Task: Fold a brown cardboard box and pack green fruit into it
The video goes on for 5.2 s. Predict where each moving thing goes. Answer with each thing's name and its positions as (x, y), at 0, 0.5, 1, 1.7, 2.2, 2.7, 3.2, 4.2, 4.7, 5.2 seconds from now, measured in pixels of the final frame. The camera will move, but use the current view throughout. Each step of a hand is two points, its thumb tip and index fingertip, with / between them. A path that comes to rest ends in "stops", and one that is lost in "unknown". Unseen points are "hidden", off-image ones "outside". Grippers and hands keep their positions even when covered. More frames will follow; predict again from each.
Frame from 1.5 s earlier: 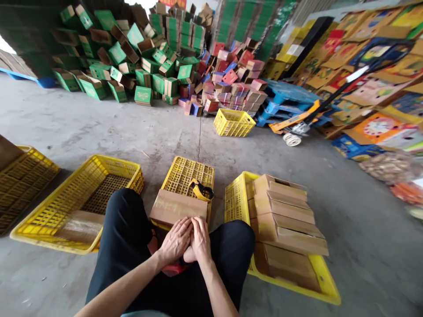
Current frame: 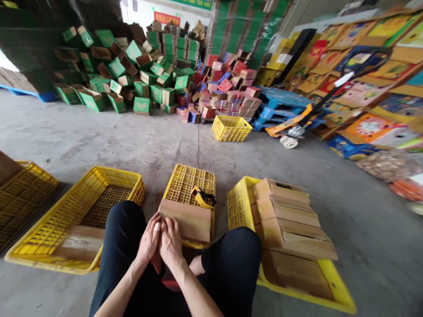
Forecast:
left hand: (157, 224)/(161, 216) (159, 226)/(161, 214) (173, 228)/(171, 214) (184, 230)/(185, 217) (171, 220)/(169, 207) (174, 221)/(167, 206) (174, 225)/(163, 206) (170, 228)/(162, 211) (175, 217)/(163, 206) (178, 217)/(165, 200)
right hand: (162, 230)/(159, 220) (163, 230)/(163, 215) (190, 226)/(191, 215) (190, 231)/(195, 218) (202, 229)/(207, 224) (203, 231)/(209, 220) (194, 241)/(207, 227) (209, 236)/(215, 227) (205, 228)/(214, 219) (204, 220)/(213, 210)

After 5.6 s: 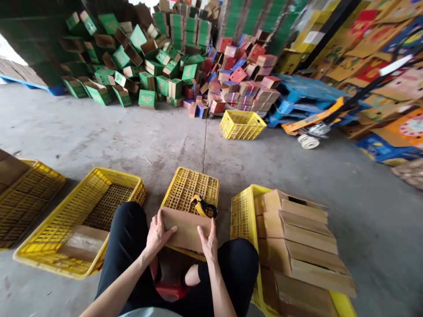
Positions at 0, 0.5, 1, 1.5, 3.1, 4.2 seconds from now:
taped brown cardboard box: (186, 231) (186, 230) (184, 229) (184, 230) (180, 233) (183, 239)
left hand: (173, 225)/(160, 209) (168, 228)/(159, 211) (165, 239)/(156, 218) (160, 242)/(158, 217) (169, 238)/(160, 217) (162, 233)/(166, 217)
right hand: (200, 226)/(212, 217) (199, 230)/(215, 220) (192, 242)/(210, 228) (200, 253)/(206, 226) (195, 255)/(208, 235) (162, 264)/(170, 239)

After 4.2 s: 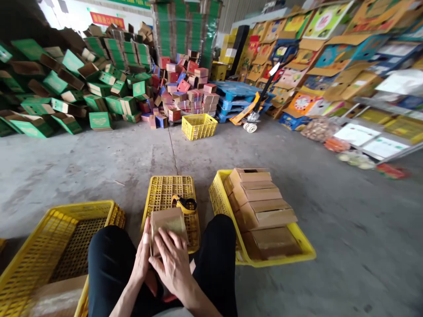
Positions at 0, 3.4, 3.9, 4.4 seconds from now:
taped brown cardboard box: (169, 231) (147, 235) (96, 243) (13, 256)
right hand: (154, 257)/(155, 232) (170, 226)/(172, 226) unknown

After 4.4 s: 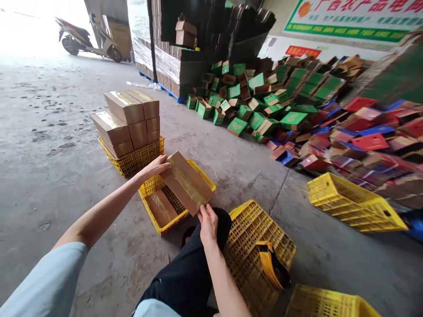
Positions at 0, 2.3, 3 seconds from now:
taped brown cardboard box: (186, 182) (174, 200) (174, 200)
left hand: (170, 164)/(172, 161) (182, 201)/(180, 200) (267, 281)/(259, 267)
right hand: (201, 204)/(201, 200) (179, 193)/(177, 198) outside/(303, 313)

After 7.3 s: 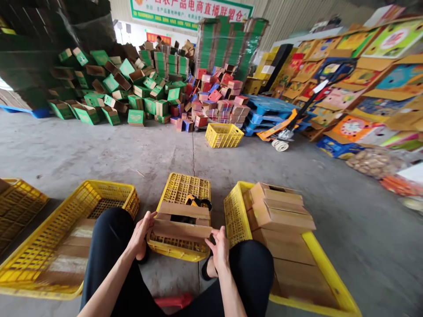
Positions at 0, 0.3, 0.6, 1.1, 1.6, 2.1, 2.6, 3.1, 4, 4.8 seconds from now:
right hand: (225, 225)/(212, 230) (209, 231)/(210, 235) (207, 237)/(204, 228) (207, 235)/(193, 225) (203, 227)/(198, 205) (197, 213)/(197, 192) (198, 215)/(196, 193) (199, 213)/(195, 194) (210, 222)/(204, 207) (194, 215)/(200, 201)

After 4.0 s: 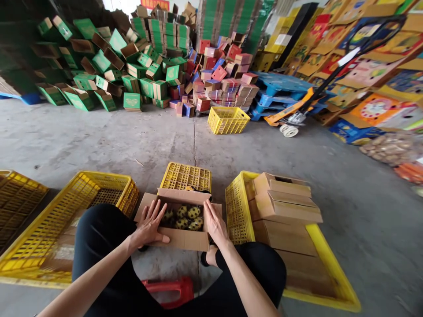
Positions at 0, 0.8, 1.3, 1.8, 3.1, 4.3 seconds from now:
left hand: (169, 240)/(165, 205) (170, 241)/(168, 216) (170, 230)/(168, 214) (175, 217)/(174, 210) (172, 216)/(174, 214) (196, 224)/(198, 216)
right hand: (209, 217)/(203, 201) (192, 209)/(199, 194) (198, 208)/(196, 200) (192, 210)/(191, 203) (192, 202)/(188, 202) (208, 194)/(199, 197)

